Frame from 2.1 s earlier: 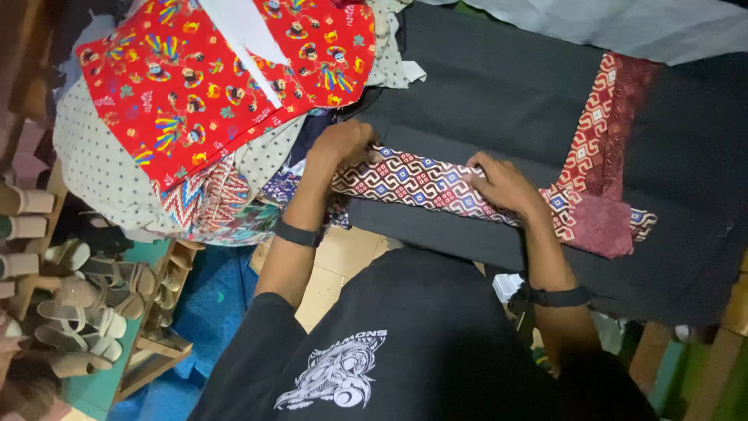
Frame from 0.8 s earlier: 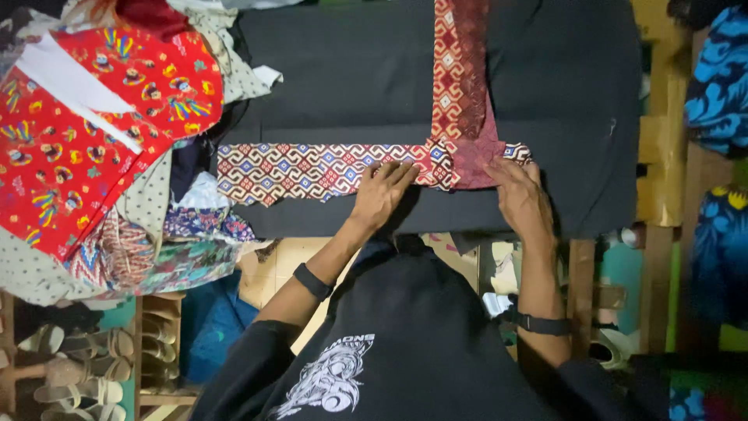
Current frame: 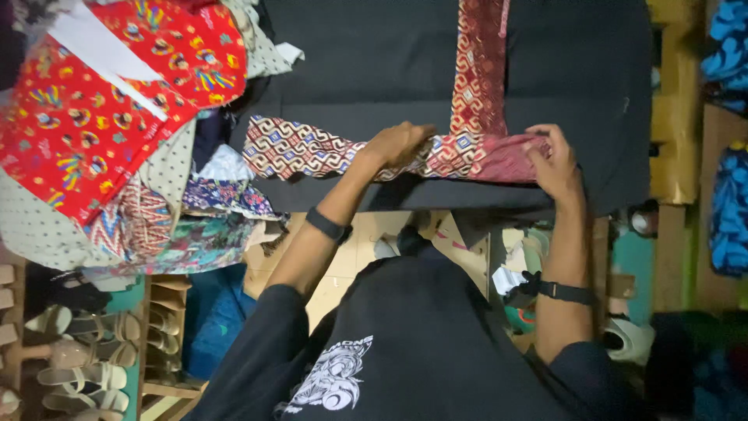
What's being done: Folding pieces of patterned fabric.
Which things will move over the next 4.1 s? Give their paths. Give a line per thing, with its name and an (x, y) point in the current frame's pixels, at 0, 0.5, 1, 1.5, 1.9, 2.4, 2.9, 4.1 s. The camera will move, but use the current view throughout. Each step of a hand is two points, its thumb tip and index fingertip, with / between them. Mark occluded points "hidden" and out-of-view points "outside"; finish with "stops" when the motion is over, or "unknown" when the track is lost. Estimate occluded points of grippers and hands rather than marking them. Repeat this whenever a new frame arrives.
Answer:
maroon geometric-patterned fabric: (435, 156) (429, 159) (384, 184) (377, 187) (363, 185) (402, 174) (419, 171) (410, 220)
left hand: (419, 147)/(431, 133) (353, 187)/(345, 137) (273, 178)/(267, 169) (246, 187)/(228, 154) (266, 206)/(244, 169) (300, 207)/(303, 171) (307, 190)/(322, 167) (296, 217)/(305, 208)
right hand: (527, 149)/(531, 133) (465, 167)/(474, 137) (344, 177)/(345, 168) (333, 197)/(336, 172) (378, 207)/(381, 177) (478, 207)/(481, 169) (481, 189)/(480, 169) (490, 232)/(486, 224)

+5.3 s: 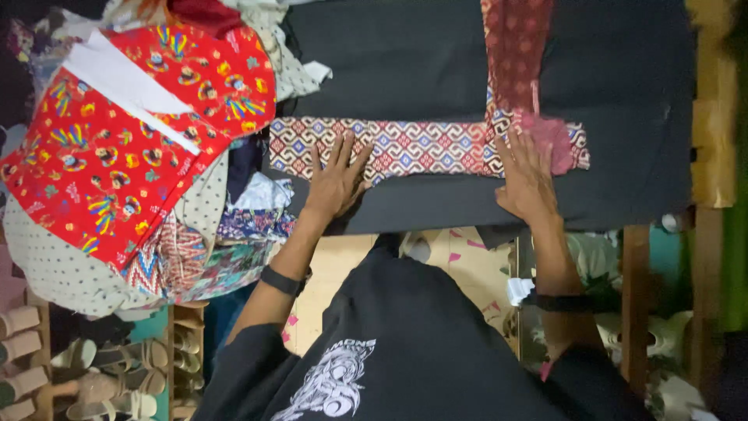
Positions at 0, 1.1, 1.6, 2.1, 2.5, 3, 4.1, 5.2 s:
maroon geometric-patterned fabric: (450, 145) (447, 182) (438, 136) (437, 141) (431, 154) (424, 148) (424, 159) (533, 136)
left hand: (373, 187)/(369, 144) (335, 183)/(342, 172) (339, 128)/(342, 107) (369, 169)/(375, 139) (358, 172)/(368, 154) (338, 127)/(346, 114) (295, 161)/(299, 166) (469, 140)/(440, 114)
right hand: (500, 193)/(499, 138) (512, 180)/(506, 165) (521, 134)/(524, 114) (500, 164)/(501, 124) (511, 176)/(499, 161) (521, 133)/(530, 110) (321, 174)/(314, 164) (561, 154)/(573, 146)

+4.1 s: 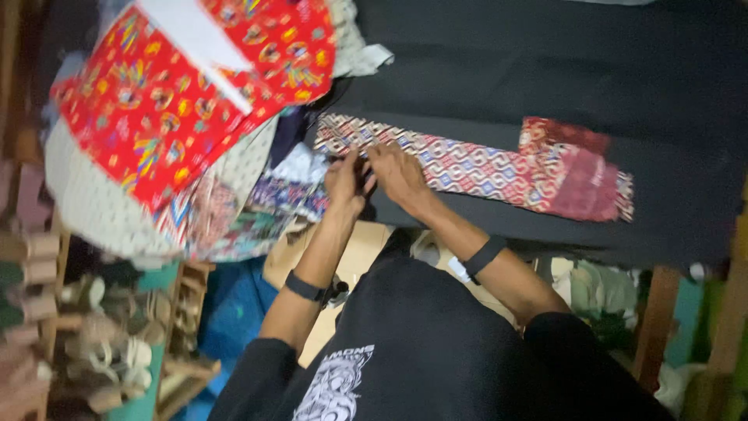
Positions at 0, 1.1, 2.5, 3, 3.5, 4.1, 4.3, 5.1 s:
maroon geometric-patterned fabric: (485, 171) (600, 168) (576, 185) (542, 281) outside outside outside outside
left hand: (355, 149)/(355, 155) (534, 160)/(507, 129) (554, 196)/(552, 163) (537, 283)/(560, 252) outside outside outside outside
right hand: (379, 167)/(375, 156) (624, 191)/(637, 186) (589, 190)/(603, 166) (538, 294)/(582, 279) outside outside outside outside

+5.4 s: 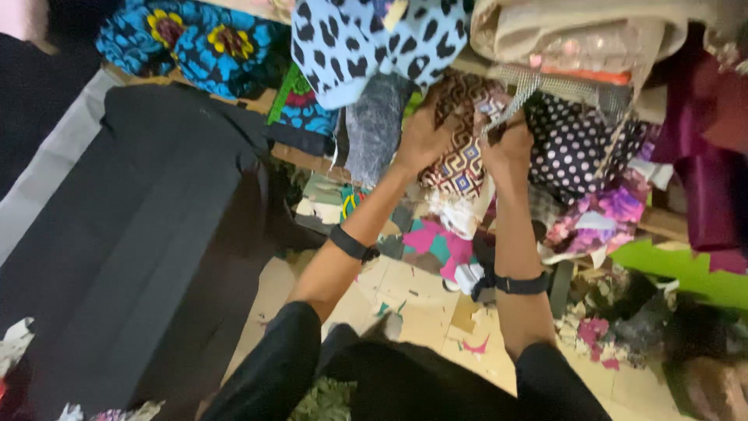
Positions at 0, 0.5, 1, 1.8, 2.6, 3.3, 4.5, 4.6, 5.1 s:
maroon geometric-patterned fabric: (463, 134) (449, 143) hidden hidden hidden hidden hidden hidden hidden
left hand: (458, 117)/(447, 82) (442, 120)/(423, 86) outside/(167, 409) outside outside outside outside outside outside
right hand: (481, 117)/(497, 98) (457, 127)/(477, 103) (240, 365)/(242, 334) outside outside outside outside outside outside

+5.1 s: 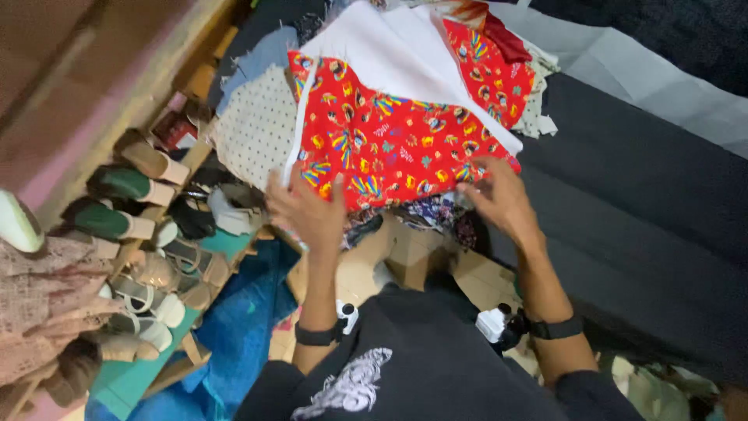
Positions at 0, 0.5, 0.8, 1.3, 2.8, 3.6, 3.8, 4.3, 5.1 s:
red cartoon-print fabric with white backing: (403, 123) (418, 117) (490, 134) (697, 113) outside outside outside outside outside
left hand: (342, 184)/(302, 171) (410, 218)/(419, 200) (513, 216)/(492, 184) (680, 136)/(657, 105) (651, 135)/(637, 112) outside (671, 49)/(662, 43) outside/(630, 15) (578, 28)/(579, 15)
right hand: (463, 186)/(481, 160) (453, 196)/(438, 192) (541, 183)/(529, 179) outside outside outside outside outside outside

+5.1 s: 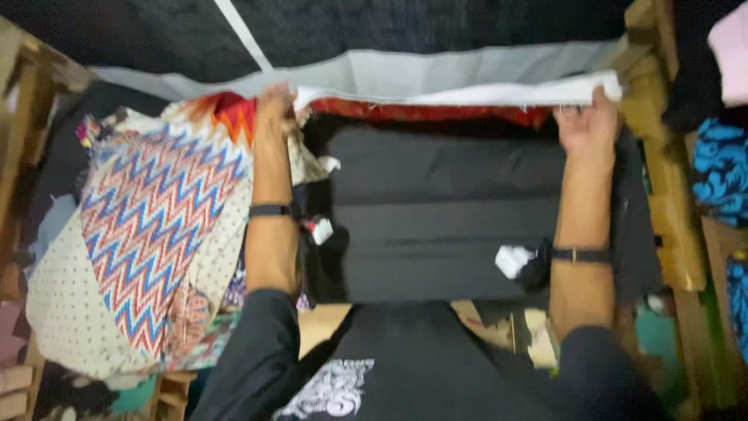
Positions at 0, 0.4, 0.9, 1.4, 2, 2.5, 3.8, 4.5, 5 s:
red cartoon-print fabric with white backing: (450, 99) (430, 105) (436, 167) (416, 211) (415, 251) (423, 242) (381, 218) (395, 202) (399, 199)
left hand: (289, 88)/(284, 79) (264, 117)/(252, 100) (265, 178)/(253, 166) (289, 281)/(282, 271) (344, 339)/(340, 334) (386, 336)/(399, 325) (271, 290)/(266, 286) (284, 222)/(271, 226) (285, 218)/(269, 219)
right hand: (609, 79)/(601, 68) (601, 129)/(588, 111) (599, 208)/(590, 190) (542, 299)/(536, 305) (457, 344)/(466, 337) (448, 337)/(447, 321) (503, 288)/(509, 284) (512, 237)/(523, 242) (509, 229)/(531, 229)

